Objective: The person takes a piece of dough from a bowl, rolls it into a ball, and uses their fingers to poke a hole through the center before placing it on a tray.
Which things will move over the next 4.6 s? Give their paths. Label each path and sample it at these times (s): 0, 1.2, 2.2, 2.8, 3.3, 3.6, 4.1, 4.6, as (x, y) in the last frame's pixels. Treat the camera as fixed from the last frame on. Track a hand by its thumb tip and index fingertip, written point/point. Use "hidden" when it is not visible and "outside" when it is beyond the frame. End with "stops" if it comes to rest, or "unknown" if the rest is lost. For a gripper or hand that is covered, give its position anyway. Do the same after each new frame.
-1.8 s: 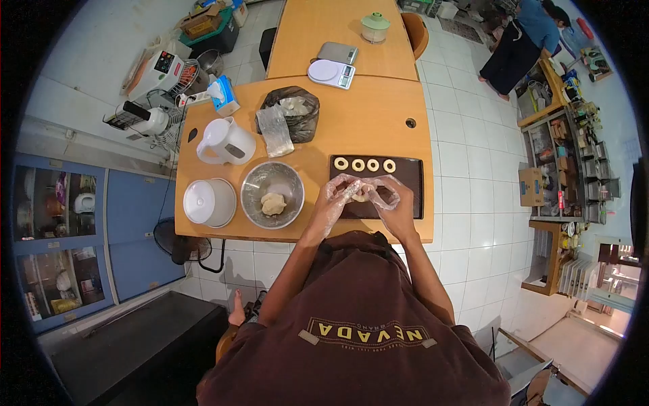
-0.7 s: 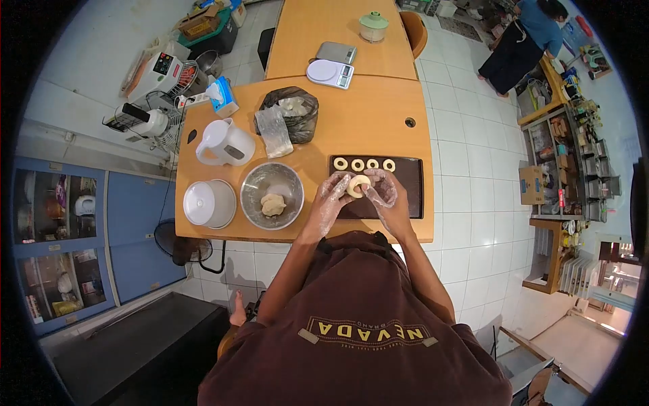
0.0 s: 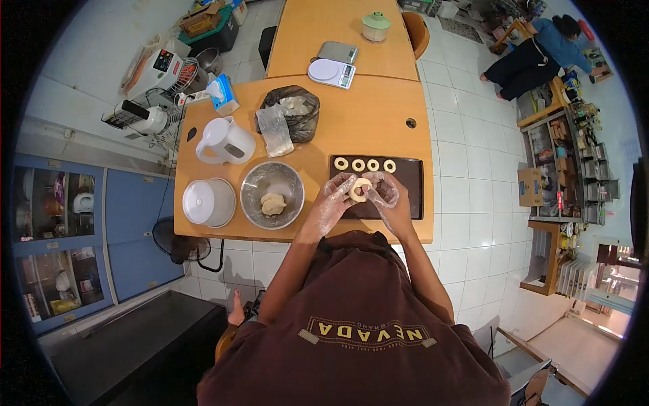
ring of raw dough: (360, 190) (364, 190) (366, 191) (362, 188) (370, 191) (377, 193) stops
left hand: (348, 178)/(355, 179) (356, 191)/(357, 185) (355, 187)/(360, 181) (352, 186)/(353, 178) (359, 188)/(361, 183) (366, 190)/(371, 184) (369, 186)/(375, 183) (365, 186)/(372, 178)
right hand: (366, 189)/(365, 176) (369, 189)/(369, 180) (369, 191)/(371, 177) (368, 187)/(368, 177) (377, 190)/(377, 180) unknown

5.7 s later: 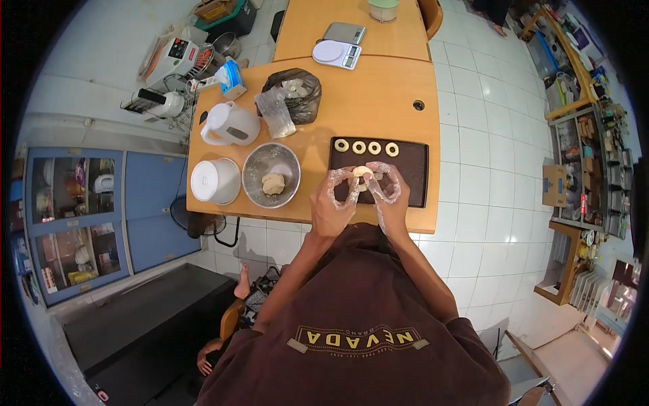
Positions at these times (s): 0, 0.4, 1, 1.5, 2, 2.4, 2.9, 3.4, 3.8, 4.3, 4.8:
ring of raw dough: (362, 178) (361, 178) (353, 167) (350, 172) (352, 178) (344, 182) (343, 184) (341, 180) (343, 179) (342, 185) (343, 186)
left hand: (354, 183)/(349, 175) (351, 184)/(347, 174) (342, 167)/(341, 157) (339, 173)/(337, 161) (341, 172)/(345, 168) (334, 174)/(343, 168) (337, 176)/(341, 171) (336, 179)/(338, 169) (342, 182)/(344, 172) (339, 186)/(342, 172) (339, 176)/(342, 175)
right hand: (368, 176)/(369, 166) (366, 178)/(367, 167) (359, 164)/(361, 155) (358, 173)/(360, 162) (359, 178)/(361, 168) (347, 180)/(348, 170) (348, 184)/(347, 171) (349, 184)/(348, 169) (352, 180)/(349, 165) (350, 190)/(348, 174) (351, 189)/(348, 175)

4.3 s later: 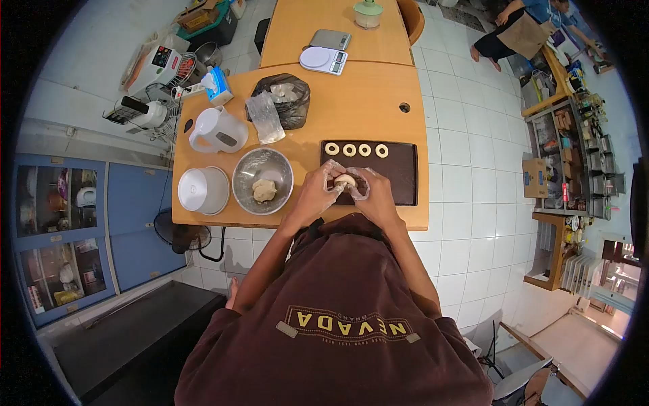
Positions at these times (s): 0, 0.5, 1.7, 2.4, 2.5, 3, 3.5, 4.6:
left hand: (341, 185)/(343, 171) (341, 174)/(343, 173) stops
right hand: (354, 187)/(351, 171) (355, 186)/(350, 173) (359, 175)/(353, 165) (357, 173)/(357, 159) (357, 174)/(357, 161) (359, 175)/(356, 160) (357, 174)/(355, 162) (352, 176)/(354, 162)

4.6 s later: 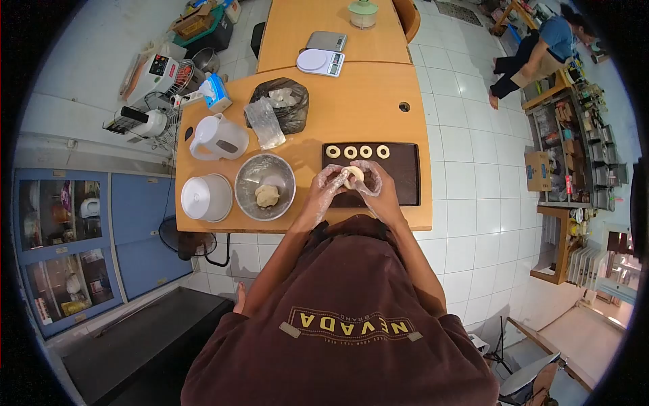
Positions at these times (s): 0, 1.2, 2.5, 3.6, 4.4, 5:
left hand: (344, 174)/(349, 170) (340, 171)/(346, 172) (336, 172)/(341, 174) (352, 187)/(354, 173) (339, 174)/(346, 168) (347, 175)/(348, 163)
right hand: (353, 180)/(354, 166) (354, 179)/(355, 170) (354, 179)/(354, 170) (365, 173)/(358, 171) (356, 176)/(358, 166) (359, 177)/(361, 169)

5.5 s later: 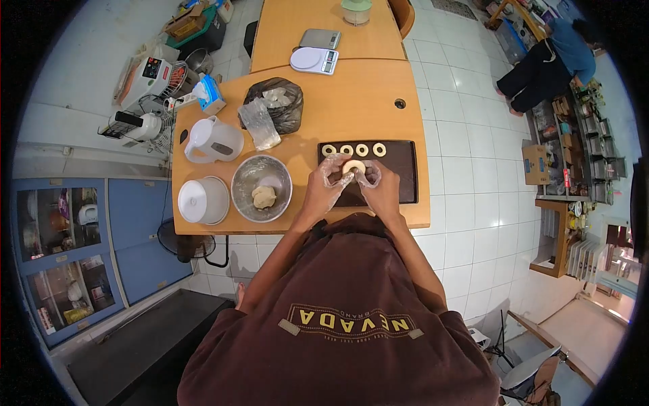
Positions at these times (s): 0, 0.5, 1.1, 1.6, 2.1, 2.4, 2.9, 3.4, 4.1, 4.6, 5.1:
ring of raw dough: (353, 171) (357, 176) (372, 183) (372, 177) (375, 182) (367, 184) (363, 189) (363, 189) (362, 192) (362, 185) (367, 182)
left hand: (351, 175)/(350, 159) (352, 179)/(355, 164) (370, 181)/(369, 174) (364, 177)/(364, 170) (374, 183)/(374, 175) (367, 180)/(368, 174) (361, 183)/(363, 178) (364, 188)/(364, 180) (358, 181)/(359, 180) (352, 175)/(354, 174) (363, 183)/(362, 172)
right hand: (357, 172)/(359, 165) (362, 179)/(365, 174) (375, 186)/(376, 185) (378, 180)/(376, 177) (377, 181)/(377, 178) (370, 189)/(370, 183) (370, 187)/(367, 187) (368, 187)/(368, 187) (371, 189)/(368, 180) (375, 181)/(370, 177) (378, 180)/(374, 173)

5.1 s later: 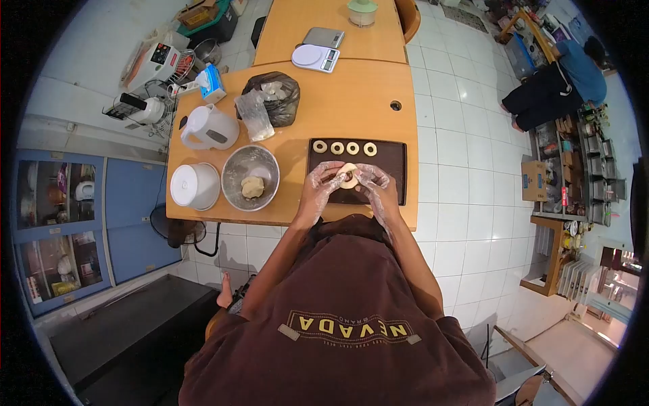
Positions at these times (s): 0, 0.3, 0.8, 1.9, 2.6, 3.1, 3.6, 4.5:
ring of raw dough: (348, 176) (347, 179) (344, 185) (336, 177) (390, 168) (397, 149) (398, 148) (390, 146)
left hand: (343, 176)/(343, 166) (338, 179)/(339, 168) (340, 183)/(342, 173) (330, 181)/(333, 172) (381, 170)/(382, 164) (387, 151)/(390, 145) (387, 149)/(389, 143) (311, 205)/(313, 202)
right hand: (358, 175)/(356, 167) (355, 180)/(353, 170) (352, 185)/(351, 174) (341, 184)/(343, 180) (387, 178)/(390, 179) (395, 158)/(399, 157) (397, 156)/(402, 154) (350, 206)/(350, 201)

